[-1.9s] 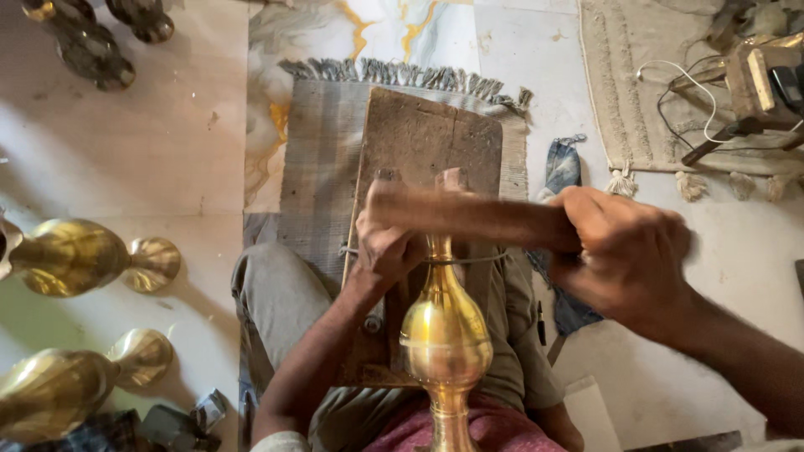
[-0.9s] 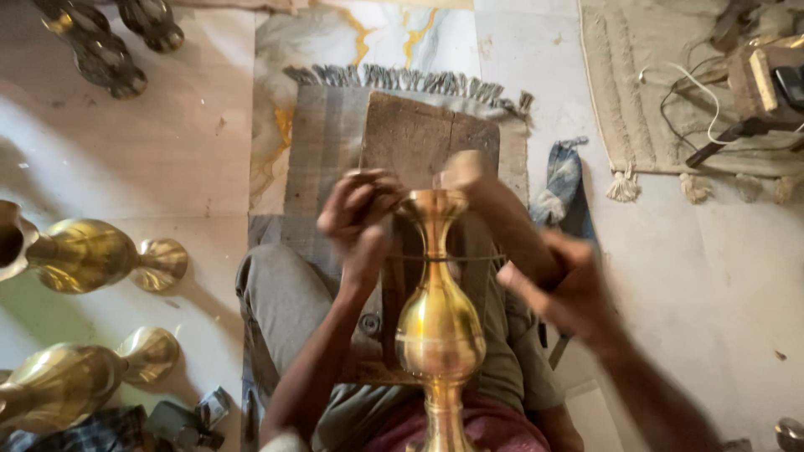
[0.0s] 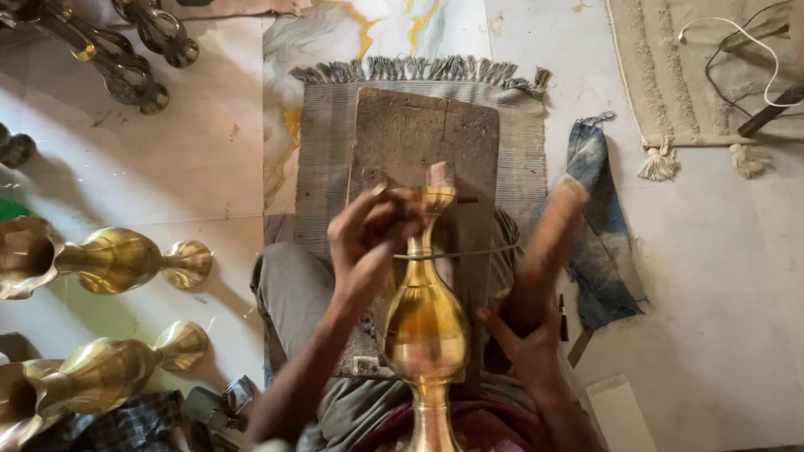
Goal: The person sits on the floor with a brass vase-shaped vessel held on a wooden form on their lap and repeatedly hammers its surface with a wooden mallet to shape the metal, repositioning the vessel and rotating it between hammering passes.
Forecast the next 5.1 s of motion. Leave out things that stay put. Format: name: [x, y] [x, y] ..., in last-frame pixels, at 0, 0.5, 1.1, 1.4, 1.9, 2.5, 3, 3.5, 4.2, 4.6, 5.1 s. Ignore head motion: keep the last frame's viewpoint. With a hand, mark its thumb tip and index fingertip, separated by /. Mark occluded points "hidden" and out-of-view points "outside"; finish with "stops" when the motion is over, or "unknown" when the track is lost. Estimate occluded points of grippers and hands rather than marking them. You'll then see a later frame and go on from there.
wooden mallet stick: [543, 261] [511, 262] [532, 220] [493, 219] [527, 199] [513, 197] [493, 211] [520, 196] [529, 213] [512, 185] [529, 201]
brass vase: [427, 326] [422, 327] [426, 325] [430, 324] [433, 322] [438, 320] [440, 318] [443, 318] [447, 318] [451, 317] [453, 321]
small metal chisel: [433, 201] [454, 198] [454, 197] [455, 196] [455, 195] hidden hidden hidden hidden hidden hidden
left hand: [414, 218]/[412, 201] [422, 204]/[453, 178] [418, 208]/[445, 192] [418, 216]/[437, 199] [431, 194]/[447, 164] [418, 212]/[436, 195] [421, 195]/[427, 197] [431, 189]/[445, 176] [416, 198]/[423, 197] [412, 188]/[427, 184] [413, 198]/[419, 198]
right hand: [483, 313]/[498, 300] [494, 303]/[510, 305] [531, 252]/[540, 235] [529, 249]/[538, 231] [514, 252]/[525, 239] [540, 229]/[550, 209] [537, 243]/[543, 221] [556, 226]/[572, 212] [560, 240]/[565, 205] [559, 216]/[569, 201] [557, 219]/[554, 185]

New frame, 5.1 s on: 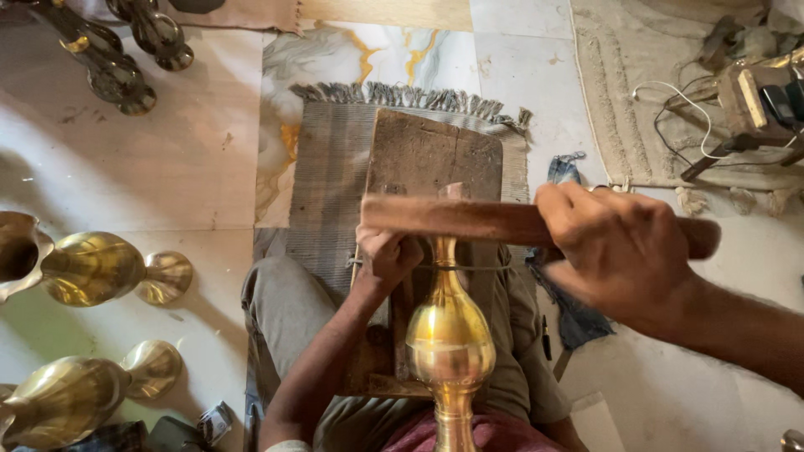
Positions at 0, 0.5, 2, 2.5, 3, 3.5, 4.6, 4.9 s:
wooden mallet stick: [528, 225] [459, 236] [479, 286] [511, 248] [494, 238] [485, 237] [498, 224] [511, 216]
brass vase: [450, 339] [451, 334] [414, 342] [408, 341] [411, 339] [416, 338] [423, 337] [429, 337]
small metal chisel: hidden [396, 196] [454, 218] stops
left hand: [412, 218]/[419, 218] [384, 210]/[377, 188] [430, 217]/[454, 200] [426, 213]/[453, 205] [415, 225]/[442, 206] [430, 206]/[447, 193] [414, 225]/[435, 212] [421, 200]/[432, 185]
right hand: [552, 242]/[553, 211] [508, 271]/[504, 227] [468, 330]/[482, 315] [503, 280]/[519, 283] [508, 275]/[516, 259] [479, 288]/[490, 280] [528, 264]/[538, 247] [517, 260]/[532, 254]

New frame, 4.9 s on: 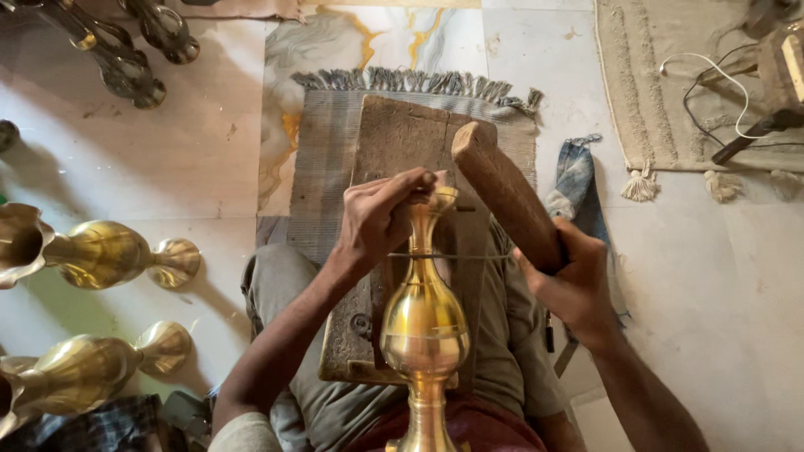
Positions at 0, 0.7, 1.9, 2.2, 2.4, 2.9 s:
wooden mallet stick: [514, 203] [497, 203] [480, 214] [462, 206] [467, 217] [454, 193]
left hand: [418, 188]/[429, 173] [420, 204]/[439, 195] [387, 205]/[406, 199] [378, 208]/[395, 207] [387, 217]/[391, 213] [373, 200]/[387, 190]
right hand: [519, 250]/[535, 243] [550, 229]/[551, 208] [541, 239]/[544, 222] [530, 234]/[529, 206] [513, 231]/[516, 205] [525, 233]/[525, 205]

